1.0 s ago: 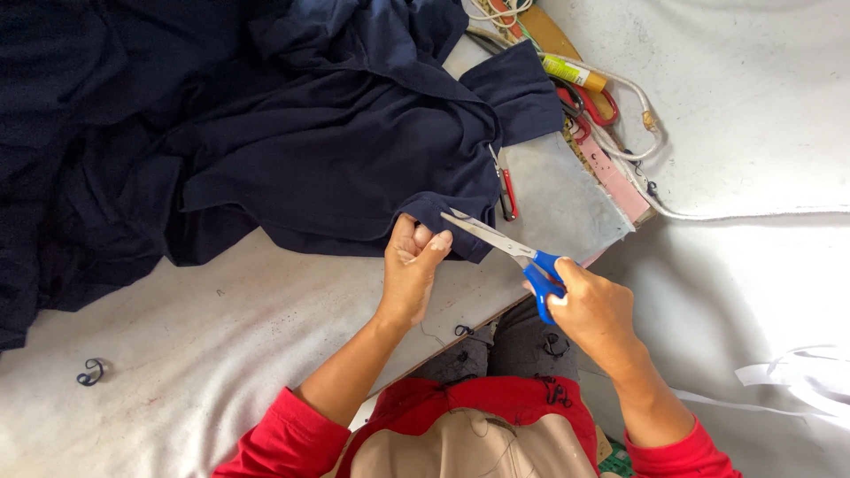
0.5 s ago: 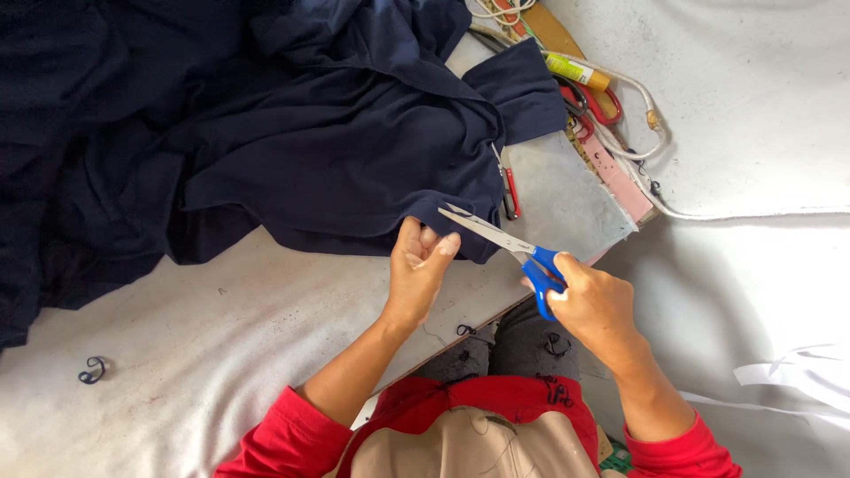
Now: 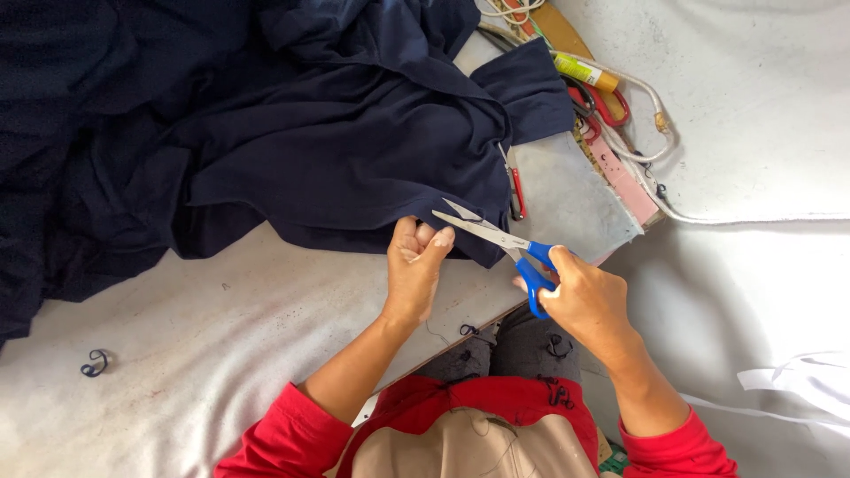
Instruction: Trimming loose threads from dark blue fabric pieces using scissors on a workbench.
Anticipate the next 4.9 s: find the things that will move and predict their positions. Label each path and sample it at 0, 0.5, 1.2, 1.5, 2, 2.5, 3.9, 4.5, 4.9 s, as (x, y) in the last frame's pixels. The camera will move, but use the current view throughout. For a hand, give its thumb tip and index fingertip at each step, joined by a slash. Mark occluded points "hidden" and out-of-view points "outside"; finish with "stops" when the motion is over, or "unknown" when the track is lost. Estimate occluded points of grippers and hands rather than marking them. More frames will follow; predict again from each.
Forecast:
blue-handled scissors: (518, 246) (510, 241) (517, 238) (504, 231) (497, 225) (496, 219) (522, 201) (445, 146) (613, 165)
left hand: (444, 234)/(425, 206) (451, 239)/(420, 201) (434, 230)/(413, 203) (444, 231)/(415, 195) (422, 220)/(403, 195) (433, 224)/(403, 188) (391, 218)/(369, 197) (379, 232)/(366, 207) (380, 229)/(365, 217)
right hand: (526, 282)/(549, 272) (529, 275)/(541, 266) (546, 274)/(551, 263) (532, 271)/(541, 254) (516, 263)/(529, 246) (503, 256)/(524, 240) (513, 262)/(510, 244) (455, 177)/(464, 176) (602, 223)/(580, 214)

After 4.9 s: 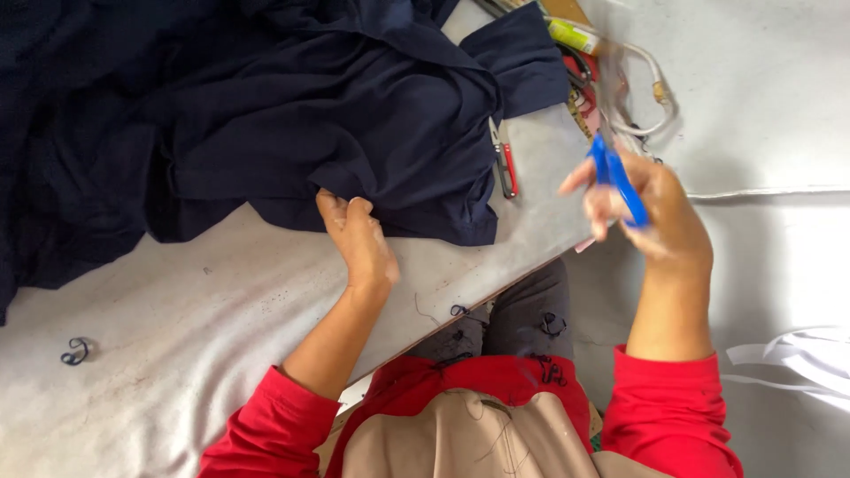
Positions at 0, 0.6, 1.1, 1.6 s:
blue-handled scissors: (606, 139) (589, 102) stops
red and black thread snips: (505, 165) (505, 165) (516, 130) (183, 255)
left hand: (366, 210)/(350, 198) (397, 193)/(361, 163) (491, 253)/(501, 226) (491, 243)/(494, 227)
right hand: (593, 200)/(572, 191) (504, 171)/(514, 135) (505, 151)/(511, 126) (206, 243)/(191, 229)

